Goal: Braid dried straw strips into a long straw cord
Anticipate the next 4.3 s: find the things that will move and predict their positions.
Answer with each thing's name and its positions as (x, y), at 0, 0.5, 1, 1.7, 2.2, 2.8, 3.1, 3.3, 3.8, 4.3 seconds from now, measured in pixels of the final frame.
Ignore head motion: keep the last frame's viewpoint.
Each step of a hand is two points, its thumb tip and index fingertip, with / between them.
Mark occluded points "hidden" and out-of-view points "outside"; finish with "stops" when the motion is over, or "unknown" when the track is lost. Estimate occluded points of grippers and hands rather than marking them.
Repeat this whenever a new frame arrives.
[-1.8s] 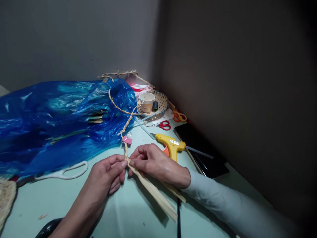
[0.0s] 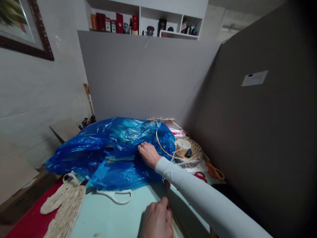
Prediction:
wide dried straw husk bunch: hidden hidden hidden hidden hidden hidden (138, 149) (144, 149) (158, 140) (147, 148)
left hand: (165, 212)/(169, 210) (167, 214)/(170, 206) (141, 160)/(142, 162) (125, 134)/(123, 129) (125, 127)/(122, 123) (128, 132)/(126, 128) (130, 144)/(131, 139) (129, 146)/(130, 140) (127, 152)/(129, 145) (130, 155)/(131, 155)
right hand: (138, 156)/(138, 150) (142, 156)/(141, 150) (142, 154)/(142, 148) (148, 156)/(146, 157) (138, 154)/(139, 152) (138, 149)/(138, 147) (143, 150)/(142, 150) (155, 150)/(152, 150) (185, 144)/(186, 148) (166, 151)/(167, 157)

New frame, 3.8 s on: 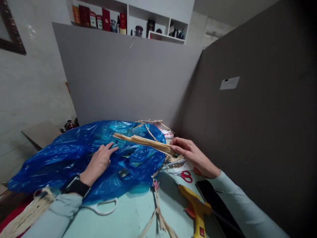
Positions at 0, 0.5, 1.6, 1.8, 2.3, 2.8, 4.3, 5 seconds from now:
blue plastic bag: (94, 160) (97, 154) stops
wide dried straw husk bunch: (145, 143) (133, 152) (110, 159) (111, 159) (110, 162) (103, 157) (165, 186) (166, 194)
narrow dried straw strip: hidden hidden hidden hidden (121, 145) (120, 163) (128, 157) (128, 157)
left hand: (114, 157)/(116, 149) (115, 160)/(117, 160) (115, 159)/(115, 156) (115, 160)/(116, 157) (111, 157)/(112, 155) (100, 150)/(102, 148) (167, 194)/(163, 181) (164, 194)/(159, 189)
right hand: (171, 146)/(172, 150) (152, 155)/(154, 160) (125, 163)/(127, 166) (123, 162)/(126, 168) (130, 153)/(128, 160) (122, 162)/(123, 155) (166, 194)/(166, 188) (172, 193)/(175, 198)

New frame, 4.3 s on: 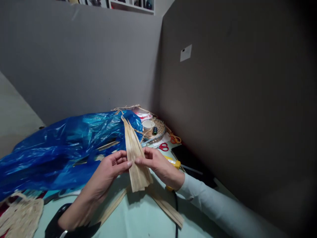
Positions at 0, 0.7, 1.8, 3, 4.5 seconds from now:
wide dried straw husk bunch: (136, 156) (141, 162) (141, 165) (141, 162) (156, 156)
left hand: (137, 161)/(136, 154) (138, 163)/(137, 162) (147, 166)/(141, 156) (143, 168)/(145, 157) (136, 156)/(128, 152)
right hand: (134, 161)/(139, 158) (143, 160)/(148, 164) (144, 161)/(148, 163) (148, 158)/(149, 159) (156, 152)/(153, 152)

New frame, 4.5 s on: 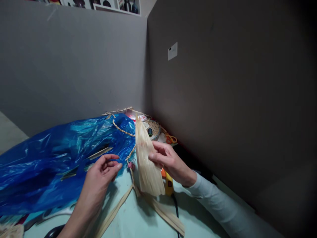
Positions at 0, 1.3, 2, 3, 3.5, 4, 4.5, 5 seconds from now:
wide dried straw husk bunch: (148, 160) (135, 169) (137, 172) (151, 147) (138, 164) (136, 170) (136, 171) (105, 168)
left hand: (127, 162)/(118, 159) (135, 168)/(134, 161) (140, 177)/(135, 164) (114, 160)/(116, 159) (139, 170)/(137, 165) (141, 175)/(139, 166) (140, 177)/(139, 169) (116, 167)/(113, 165)
right hand: (147, 156)/(145, 156) (135, 172)/(133, 165) (134, 178)/(132, 172) (148, 151)/(145, 151) (137, 168)/(133, 167) (134, 175)/(134, 172) (134, 179)/(136, 175) (164, 151)/(163, 152)

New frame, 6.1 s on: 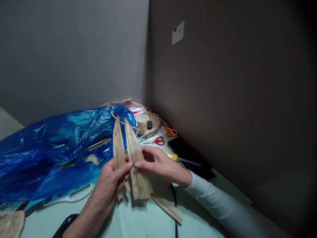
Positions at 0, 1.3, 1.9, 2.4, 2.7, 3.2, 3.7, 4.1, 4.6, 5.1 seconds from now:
wide dried straw husk bunch: (130, 161) (132, 163) (119, 164) (143, 179) (176, 135) (188, 147) (185, 147) stops
pointed dried straw strip: hidden hidden (183, 105) (128, 146) (164, 112) (168, 125) (138, 151) (146, 155) (142, 164) (144, 166)
left hand: (134, 161)/(130, 161) (140, 167)/(136, 159) (128, 161)/(125, 162) (155, 176)/(153, 189) (128, 158)/(136, 160) (111, 185)/(110, 187) (131, 181)/(127, 186) (135, 175)/(133, 181) (135, 172)/(133, 175) (137, 173)/(134, 178)
right hand: (134, 167)/(137, 162) (130, 171)/(139, 167) (186, 125)/(183, 120) (131, 168)/(140, 175) (170, 136)/(175, 145) (176, 136)/(179, 133) (135, 156)/(133, 160) (143, 156)/(140, 162) (136, 178)/(142, 176) (143, 173)/(147, 176)

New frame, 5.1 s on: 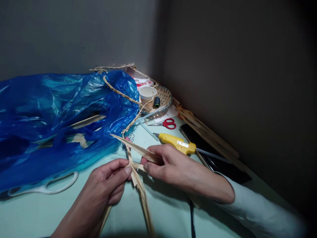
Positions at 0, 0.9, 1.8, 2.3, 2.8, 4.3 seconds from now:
pointed dried straw strip: (149, 156) (143, 189) (188, 223) (198, 233) hidden hidden
left hand: (138, 167)/(133, 171) (137, 163)/(134, 169) (135, 163)/(136, 166) (142, 165)/(136, 175) (139, 165)/(138, 170) (128, 172)/(126, 176)
right hand: (147, 166)/(152, 171) (144, 190)/(158, 198) (153, 171)/(161, 181) (150, 172)/(159, 184) (144, 188)/(140, 190) (132, 170)/(134, 186)

